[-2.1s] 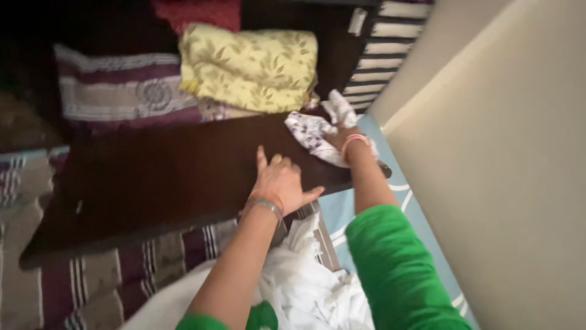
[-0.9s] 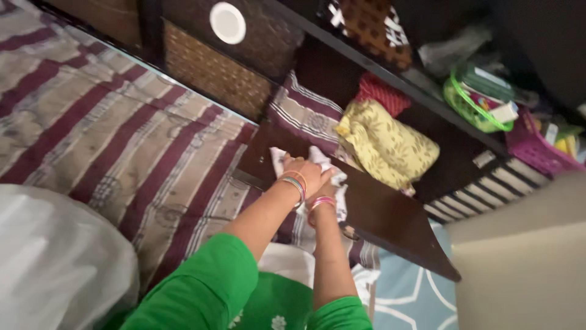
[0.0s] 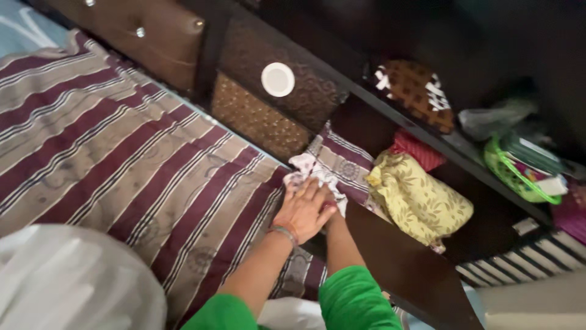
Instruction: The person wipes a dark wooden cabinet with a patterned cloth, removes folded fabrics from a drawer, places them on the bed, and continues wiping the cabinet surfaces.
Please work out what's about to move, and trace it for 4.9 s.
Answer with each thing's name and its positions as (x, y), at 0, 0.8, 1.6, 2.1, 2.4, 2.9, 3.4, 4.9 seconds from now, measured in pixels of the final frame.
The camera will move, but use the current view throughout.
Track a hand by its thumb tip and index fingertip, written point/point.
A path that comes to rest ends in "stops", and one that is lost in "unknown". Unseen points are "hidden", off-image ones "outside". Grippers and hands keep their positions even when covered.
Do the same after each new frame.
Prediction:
white cloth with small purple print: (314, 179) (388, 242) (413, 259) (353, 228) (309, 249) outside (412, 271) (298, 185)
left hand: (332, 209)/(324, 184) (337, 209)/(326, 185) (335, 211)/(323, 190) (334, 191)/(327, 185) (344, 208)/(333, 202) (336, 270)/(347, 246) (357, 220)/(345, 215) (278, 161)/(279, 167)
right hand: (311, 190)/(314, 180) (375, 236)/(378, 224) (404, 267)/(409, 253) (354, 225)/(355, 216) (308, 250)/(320, 218) outside/(461, 309) (392, 270)/(396, 254) (299, 204)/(298, 184)

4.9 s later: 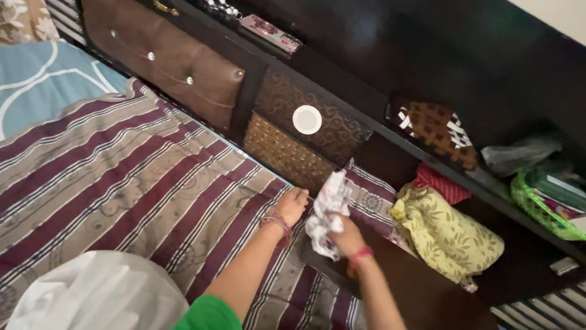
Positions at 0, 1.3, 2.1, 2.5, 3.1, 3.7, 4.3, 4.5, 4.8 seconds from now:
white cloth with small purple print: (328, 215) (335, 221) (324, 183) (289, 188) (278, 205) stops
yellow leaf-print fabric: (446, 234) (446, 234) (446, 234) (446, 234) (446, 234) (443, 223) (439, 227) (438, 230) (434, 218)
left hand: (306, 190)/(307, 196) (335, 204)/(325, 199) (303, 162)/(305, 162) (283, 165)/(277, 167) (365, 229)/(358, 217) (377, 265)/(368, 240) (378, 264)/(367, 239) (379, 267)/(367, 243) (380, 266)/(366, 246)
right hand: (328, 233)/(326, 213) (340, 248)/(330, 230) (310, 197)/(317, 171) (301, 196)/(302, 184) (370, 232)/(367, 225) (413, 215)/(428, 204) (407, 227)/(428, 221) (428, 231)/(443, 223) (410, 213)/(416, 182)

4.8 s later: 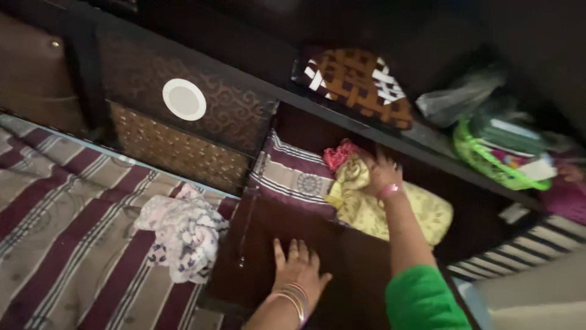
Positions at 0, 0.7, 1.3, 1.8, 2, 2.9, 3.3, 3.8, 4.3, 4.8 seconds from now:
yellow leaf-print fabric: (385, 202) (384, 202) (353, 250) (354, 237) (352, 247) (343, 293) (342, 282) (342, 307) (369, 297) (333, 273)
red dotted cloth: (342, 154) (342, 154) (342, 154) (368, 188) (380, 186) (375, 216) (417, 213) (404, 205) hidden hidden
left hand: (328, 274)/(311, 249) (333, 255)/(320, 235) (315, 216)/(299, 209) (322, 223)/(303, 205) (339, 237)/(313, 197) (302, 217)/(283, 210) (381, 216)/(388, 191) outside (364, 216)/(359, 190) (297, 227)/(282, 205)
right hand: (361, 191)/(363, 152) (361, 201)/(371, 169) (339, 221)/(332, 207) (373, 195)/(376, 188) (400, 200)/(403, 192) (391, 238)/(393, 225) (414, 234)/(419, 219) (435, 203)/(433, 190) (387, 245)/(378, 235) (360, 266)/(360, 238)

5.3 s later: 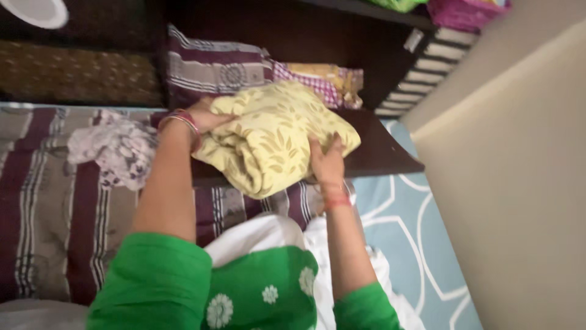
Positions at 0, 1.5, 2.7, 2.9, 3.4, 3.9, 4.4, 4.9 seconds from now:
yellow leaf-print fabric: (273, 134) outside outside stops
folded maroon and grey striped fabric: (218, 69) (218, 69) (218, 69) (218, 69) (227, 90) (234, 79) (242, 136) (225, 107)
left hand: (240, 117)/(224, 102) outside (243, 153)/(224, 148) (240, 154)/(224, 145) (229, 160)/(222, 141) (232, 156)/(223, 140) (236, 95)/(217, 91) (210, 62)/(195, 37)
right hand: (313, 137)/(336, 131) outside (240, 128)/(246, 108) (220, 119)/(227, 98) (190, 110)/(196, 84) (256, 84)/(253, 69) (261, 171)/(251, 148) (292, 144)/(271, 150)

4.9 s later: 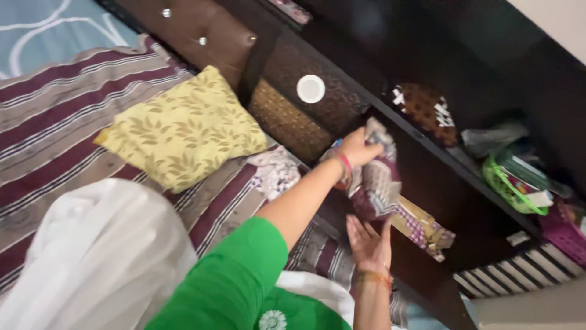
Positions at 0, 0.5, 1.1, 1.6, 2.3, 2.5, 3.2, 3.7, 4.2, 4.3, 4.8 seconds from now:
folded maroon and grey striped fabric: (374, 174) (289, 116) (196, 124) (193, 125) (179, 127) stops
folded white fabric with colorful flowers: (335, 154) (335, 154) (335, 154) (335, 154) (335, 154) (335, 154) (335, 154) (335, 154) (335, 154) (335, 154) (366, 152)
left hand: (383, 149)/(379, 134) (256, 75)/(248, 47) (194, 167)/(185, 117) (201, 129)/(200, 106) (245, 120)/(234, 128) (267, 107)/(262, 112) (351, 185)/(350, 176) (342, 211)/(335, 193) (339, 213)/(334, 192) stops
right hand: (392, 223)/(368, 221) (316, 138)/(311, 131) (222, 164)/(232, 135) (213, 162)/(216, 163) (247, 129)/(242, 127) (261, 112)/(262, 116) (351, 181)/(358, 178) (346, 205)/(355, 204) (352, 198)/(358, 201) (353, 196)/(358, 198) (355, 184)/(357, 186)

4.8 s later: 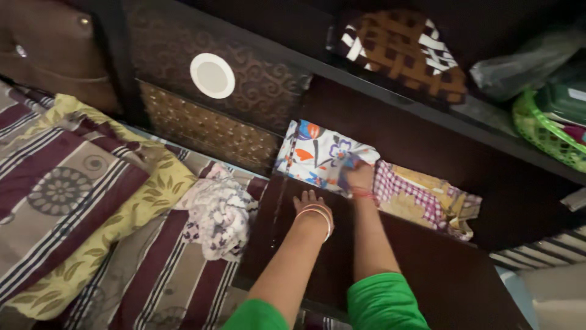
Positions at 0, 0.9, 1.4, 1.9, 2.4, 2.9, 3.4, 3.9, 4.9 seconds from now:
folded white fabric with colorful flowers: (328, 157) (331, 159) (329, 155) (343, 143) (350, 199) (330, 141) (86, 202) outside (10, 171)
left hand: (329, 222)/(320, 196) (332, 223)/(318, 195) (330, 221)/(318, 194) (336, 223)/(323, 194) (354, 203)/(360, 199) (301, 102)/(301, 80) (30, 172)/(55, 159) outside (244, 190)/(246, 170)
right hand: (344, 167)/(349, 169) (360, 167)/(354, 177) (349, 158)/(348, 169) (363, 144)/(371, 141) (382, 208)/(390, 208) (456, 256)/(378, 211) (140, 205)/(154, 167) (15, 186)/(64, 129) (242, 180)/(250, 163)

